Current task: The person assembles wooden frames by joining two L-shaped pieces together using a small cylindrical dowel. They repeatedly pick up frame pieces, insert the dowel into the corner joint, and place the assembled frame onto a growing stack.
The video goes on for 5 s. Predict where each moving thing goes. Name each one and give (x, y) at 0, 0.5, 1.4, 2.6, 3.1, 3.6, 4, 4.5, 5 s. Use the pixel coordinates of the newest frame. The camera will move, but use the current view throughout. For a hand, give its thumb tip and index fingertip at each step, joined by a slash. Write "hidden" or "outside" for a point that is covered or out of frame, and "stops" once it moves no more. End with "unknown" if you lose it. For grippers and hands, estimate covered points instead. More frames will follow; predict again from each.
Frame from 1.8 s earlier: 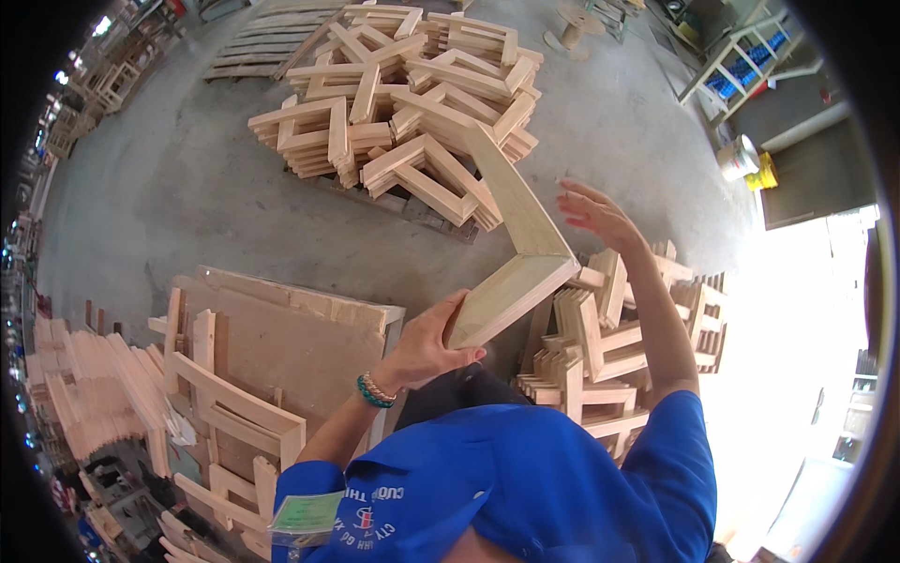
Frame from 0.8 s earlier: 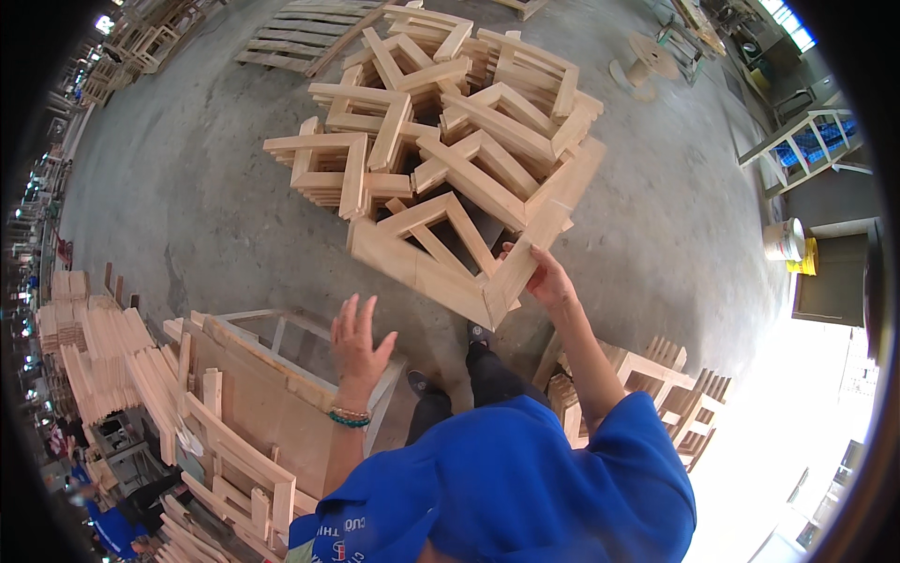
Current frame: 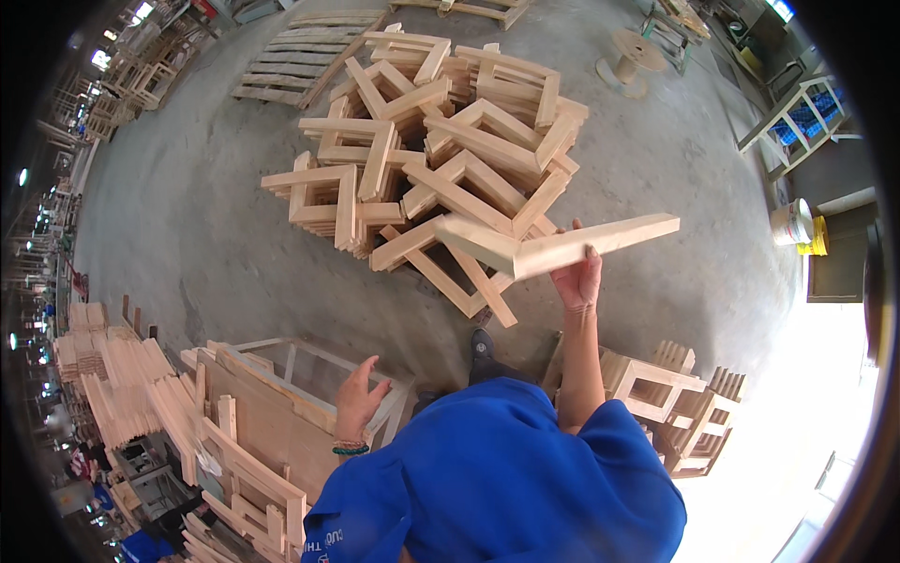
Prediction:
L-shaped wooden frame piece: (584, 242) (571, 212) (535, 220) (403, 227) (398, 260) (418, 258) (415, 260) (413, 269) (414, 271)
left hand: (390, 382)/(376, 358) (392, 390)/(379, 367) (374, 330)/(393, 315) (405, 369)/(427, 358) (462, 387)/(476, 384) (454, 401)/(465, 399) (455, 395)/(465, 394) (469, 392)/(477, 389) (416, 393)/(424, 385)
right hand: (592, 246)/(576, 223) (553, 246)/(550, 220) (574, 229)/(520, 190) (431, 205)/(411, 213) (434, 310)/(440, 289) (452, 298)/(459, 276) (454, 302)/(462, 279) (454, 301)/(461, 278) (458, 286)/(462, 265)

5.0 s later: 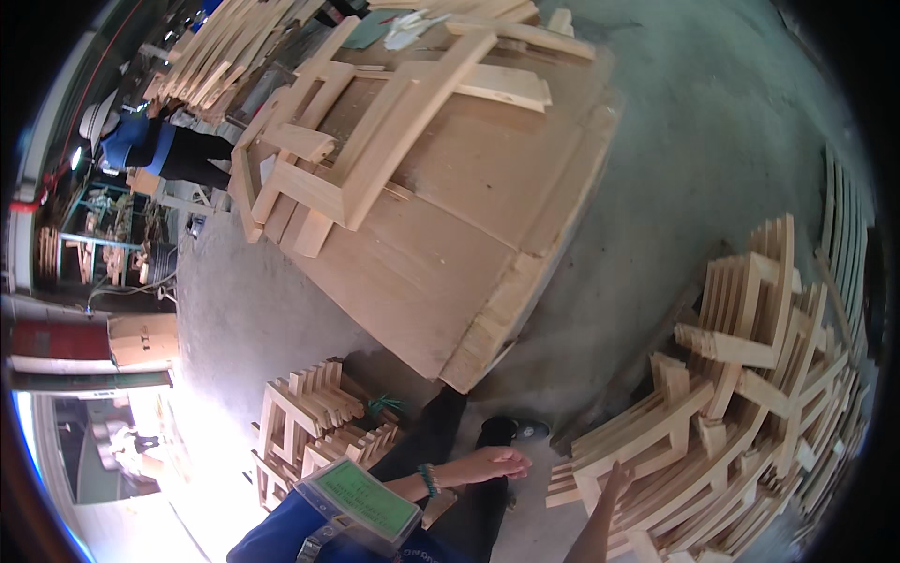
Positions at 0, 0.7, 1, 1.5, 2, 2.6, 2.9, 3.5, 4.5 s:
L-shaped wooden frame piece: (401, 129) (434, 107) (514, 144) (691, 551) (648, 499) (649, 480) (648, 481) (638, 485) (651, 480)
L-shaped wooden frame piece: (359, 145) (359, 145) (359, 145) (359, 145) (359, 145) (359, 145) (359, 145) (359, 145) (396, 130)
left hand: (521, 462)/(527, 461) (421, 143)/(405, 102) (401, 248)/(418, 162) (632, 514)/(720, 493) (549, 505)/(584, 491) (508, 474)/(527, 452) (497, 468)/(514, 445) (471, 459)/(489, 436) (357, 199)/(343, 191)
right hand: (616, 459)/(633, 462) (541, 420)/(558, 414) (520, 422)/(564, 407) (665, 529)/(688, 527) (629, 511)/(607, 510) (614, 481)/(618, 493) (617, 482)/(622, 491) (618, 489)/(622, 500) (554, 458)/(565, 453)

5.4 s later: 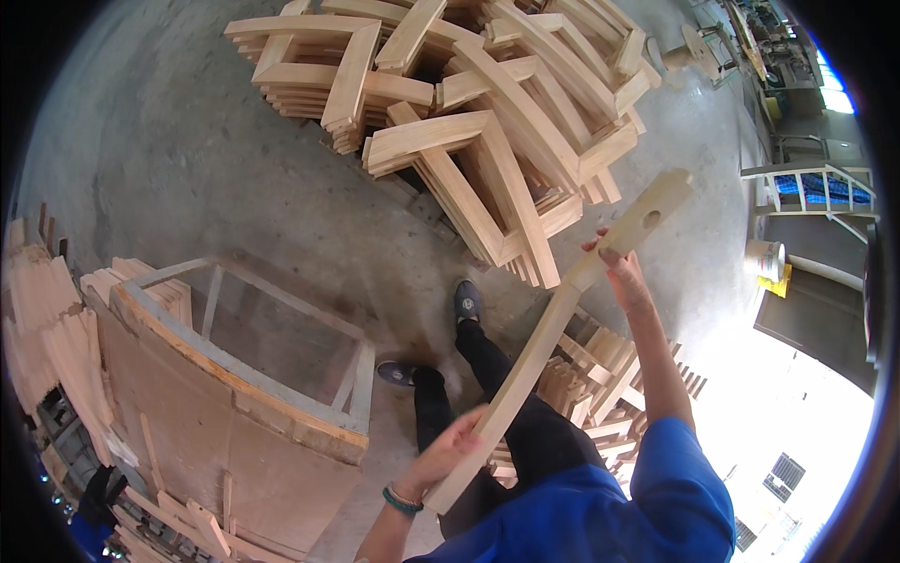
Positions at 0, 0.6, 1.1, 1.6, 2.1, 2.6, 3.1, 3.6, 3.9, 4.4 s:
L-shaped wooden frame piece: (534, 352) (480, 224) (455, 193) (461, 194) (450, 184) (459, 169) (461, 159) (456, 176) stops
left hand: (473, 433)/(486, 413) (434, 188)/(426, 184) (473, 184)/(436, 185) (469, 174)/(447, 176) (452, 228)/(429, 235) (468, 384)/(466, 382) (449, 398)/(451, 393) (430, 421)/(434, 415) (407, 440)/(410, 432) (371, 503)/(374, 495)
right hand: (599, 252)/(597, 227) (553, 240)/(553, 245) (534, 231)/(540, 239) (532, 231)/(538, 246) (520, 238)/(552, 208) (470, 221)/(476, 207) (472, 214)/(483, 199) (487, 232)/(495, 213) (484, 407)/(485, 373) (510, 398)/(514, 395)

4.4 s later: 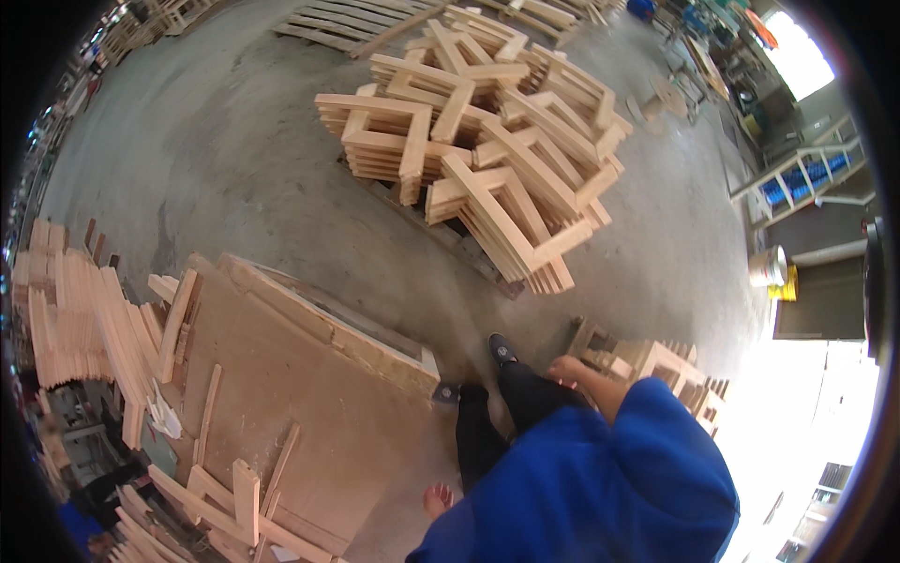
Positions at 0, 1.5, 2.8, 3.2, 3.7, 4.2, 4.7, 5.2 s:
small white chalk stick: hidden hidden (244, 546) (239, 481) (263, 301) (553, 232) (537, 188) (538, 171)
left hand: (424, 479)/(426, 478) (497, 499)/(500, 495) (458, 543)/(456, 530) (405, 552)/(407, 541) (403, 490)/(405, 483) (501, 375)/(491, 368) (490, 181)/(488, 188) (524, 160)/(519, 172)
right hand: (544, 372)/(548, 374) (551, 289)/(551, 292) (242, 552)/(240, 546) outside/(242, 557) (267, 311)/(261, 306) (556, 230)/(555, 233) (536, 186)/(539, 189) (535, 173)/(538, 175)

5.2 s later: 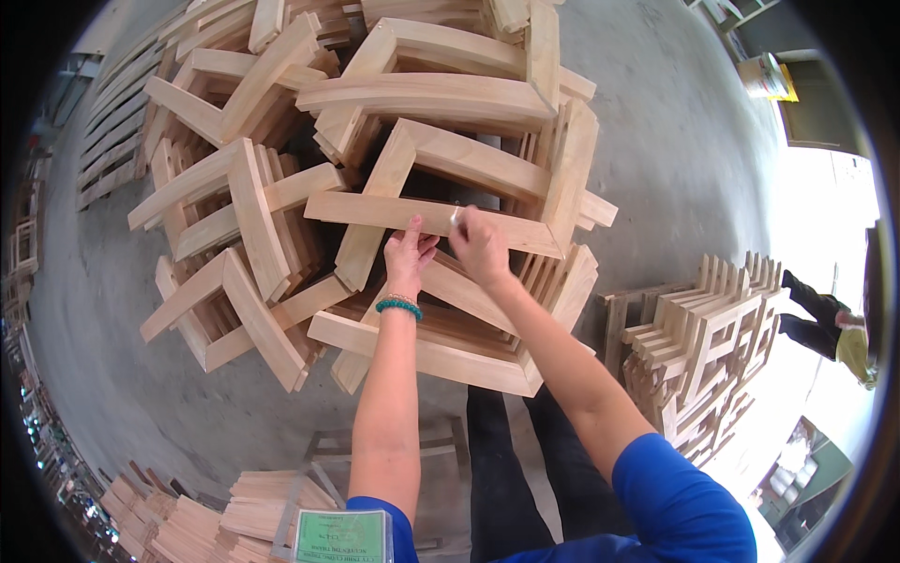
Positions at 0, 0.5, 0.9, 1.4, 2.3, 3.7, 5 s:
small white chalk stick: (456, 215) (458, 206) (485, 265) (558, 284) (686, 374) (682, 388) outside
left hand: (418, 212)/(424, 222) (416, 215)/(419, 227) (414, 217)/(418, 228) (414, 223)/(423, 230) (627, 363)/(613, 355) (692, 336)/(675, 329) (691, 439)/(686, 426)
right hand: (452, 227)/(460, 224) (458, 209)/(467, 207) (485, 266)/(493, 264) (556, 287)/(564, 286) (688, 373)/(686, 374) (682, 387)/(681, 390) outside/(534, 562)

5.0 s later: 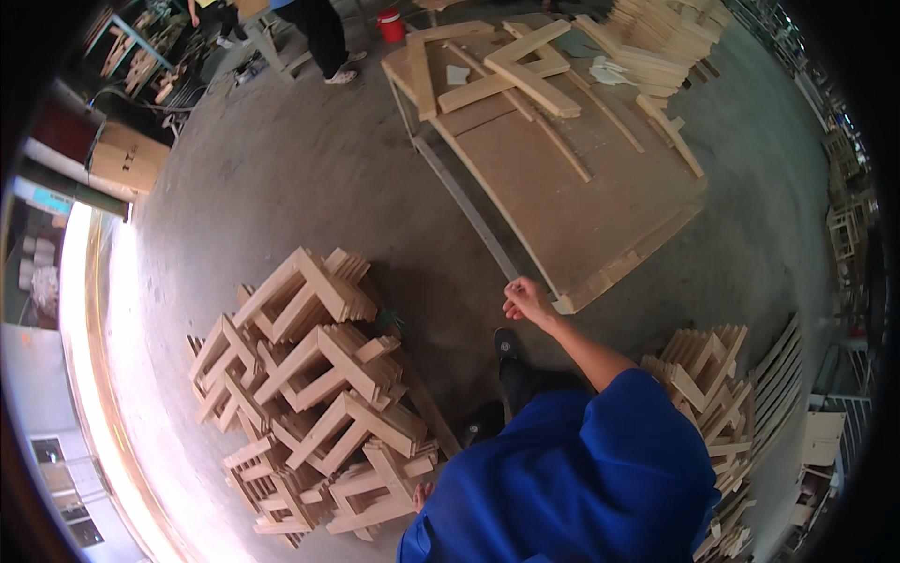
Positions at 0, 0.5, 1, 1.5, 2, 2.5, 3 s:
small white chalk stick: (509, 286) (582, 257) (595, 280) (628, 227) (630, 133) (637, 133) hidden
left hand: (420, 472)/(426, 471) (428, 389)/(432, 394) (415, 333)/(416, 341) (502, 228)/(474, 220) (546, 219)/(476, 229) (559, 212)/(495, 214) (562, 208)/(499, 218)
right hand: (504, 288)/(505, 291) (582, 251)/(580, 253) (594, 278)/(594, 273) (625, 227)/(624, 220) (627, 135)/(627, 128) (635, 132)/(638, 124) (652, 136)/(651, 124)

